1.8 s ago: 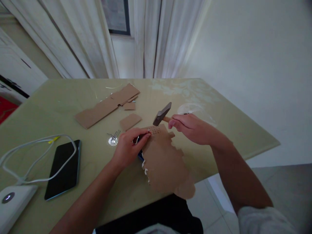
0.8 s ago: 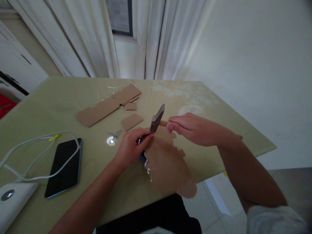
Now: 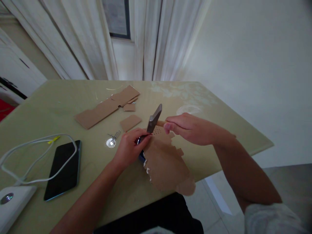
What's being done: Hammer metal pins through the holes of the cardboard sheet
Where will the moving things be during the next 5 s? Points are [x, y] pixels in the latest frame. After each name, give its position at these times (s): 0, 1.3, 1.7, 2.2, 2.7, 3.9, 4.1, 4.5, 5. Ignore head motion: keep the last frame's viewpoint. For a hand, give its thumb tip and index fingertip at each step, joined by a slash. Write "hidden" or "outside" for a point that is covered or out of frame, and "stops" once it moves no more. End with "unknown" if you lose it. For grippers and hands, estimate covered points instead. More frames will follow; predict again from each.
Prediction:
hammer with wooden handle: [161, 124] [163, 121] [162, 126] [161, 129] [161, 126] [166, 118] [164, 118] stops
left hand: [150, 136]/[152, 135] [153, 141]/[151, 131] [153, 142]/[151, 131] [153, 141]/[151, 131] [154, 141]/[152, 131] [117, 132]/[115, 134] [117, 132]/[117, 134] [120, 132]/[118, 135] [120, 135]/[119, 138]
right hand: [165, 125]/[169, 135] [165, 124]/[170, 135] [164, 127]/[169, 137] [164, 130]/[171, 139] [162, 129]/[167, 137] [166, 119]/[168, 122] [164, 120]/[167, 122] stops

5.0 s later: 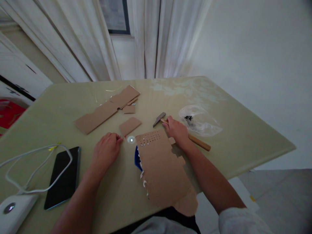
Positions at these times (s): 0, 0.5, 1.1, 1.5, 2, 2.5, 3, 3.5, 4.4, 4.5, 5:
metal pin: hidden [122, 128] [145, 133] [145, 135] [150, 137] [151, 139] [151, 139] [151, 139] stops
left hand: [120, 139]/[119, 142] [122, 130]/[123, 124] [147, 130]/[143, 125] [144, 133]/[142, 134] [148, 136]/[147, 137] [149, 137]/[149, 138] [149, 138]/[150, 138] [149, 138]/[151, 138] [149, 138]/[151, 138] stops

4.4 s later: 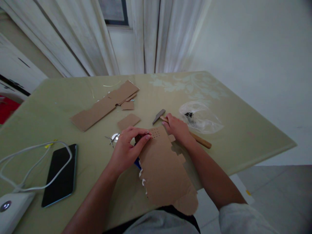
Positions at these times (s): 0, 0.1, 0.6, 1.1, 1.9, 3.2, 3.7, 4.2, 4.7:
hammer with wooden handle: [163, 119] [163, 119] [164, 118] [169, 119] [164, 126] [165, 126] [163, 130] [164, 129] [165, 127]
left hand: [149, 135]/[150, 135] [149, 135]/[150, 135] [150, 137]/[152, 136] [152, 136]/[154, 135] [152, 137]/[155, 137] [152, 137]/[155, 137] [152, 138]/[154, 137] [153, 139]/[154, 138] [154, 141]/[154, 132]
right hand: [164, 123]/[166, 120] [164, 123]/[166, 120] [165, 120]/[167, 120] [169, 120]/[179, 131] [164, 126]/[177, 137] stops

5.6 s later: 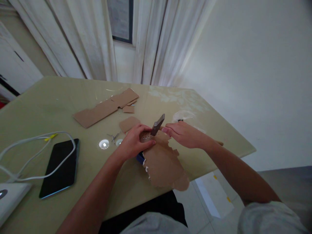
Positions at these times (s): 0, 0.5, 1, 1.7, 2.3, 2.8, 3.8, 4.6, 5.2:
hammer with wooden handle: [162, 129] [162, 129] [163, 119] [161, 123] [161, 123] [160, 123] [160, 124] [161, 125] [171, 121]
metal pin: hidden hidden hidden hidden [122, 130] [143, 128] [153, 135] stops
left hand: [154, 141]/[153, 131] [154, 141]/[153, 130] [128, 126]/[126, 129] [119, 134]/[115, 137] [120, 126]/[119, 128] [143, 127]/[139, 122] [151, 135]/[152, 134] [152, 135]/[153, 134] [154, 135]/[156, 134]
right hand: [161, 129]/[169, 139] [161, 129]/[169, 137] [162, 120]/[165, 124] [161, 123]/[164, 125] [161, 123]/[164, 125] [161, 123]/[164, 125] [160, 123]/[164, 125] [161, 126]/[164, 126] [172, 122]/[176, 130]

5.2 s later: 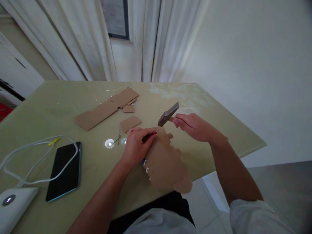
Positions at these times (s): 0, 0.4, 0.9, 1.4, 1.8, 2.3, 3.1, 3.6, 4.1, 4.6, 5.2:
hammer with wooden handle: [172, 119] [174, 120] [172, 110] [172, 105] [172, 106] [168, 115] [169, 118] [167, 120] [167, 121] [169, 118] [166, 123]
right hand: [173, 120]/[177, 128] [174, 120]/[180, 130] [170, 109]/[179, 120] [167, 105]/[176, 115] [168, 107]/[176, 115] [163, 118]/[174, 123] [165, 122]/[168, 125] [163, 123]/[174, 126] [165, 126]/[168, 129] [165, 122]/[170, 127] [164, 125]/[173, 129]

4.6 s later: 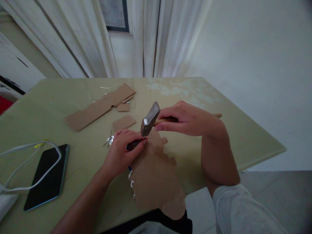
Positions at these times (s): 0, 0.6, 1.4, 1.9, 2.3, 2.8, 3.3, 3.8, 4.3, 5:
hammer with wooden handle: [159, 122] [156, 127] [157, 123] [155, 125] [156, 127] [158, 125] [155, 130] [156, 129] [156, 129] [154, 135]
left hand: [144, 141]/[147, 140] [144, 140]/[147, 140] [144, 141]/[147, 140] [144, 141]/[146, 140] [144, 141]/[147, 140] [148, 146]/[147, 136] [150, 149]/[147, 135] stops
right hand: [153, 127]/[161, 131] [153, 130]/[165, 133] [154, 129]/[163, 132] [154, 130]/[165, 134] [154, 131]/[164, 134] [156, 130]/[164, 132] [153, 136]/[164, 137] [153, 134]/[166, 135] [153, 137]/[165, 136] [153, 140]/[164, 141]

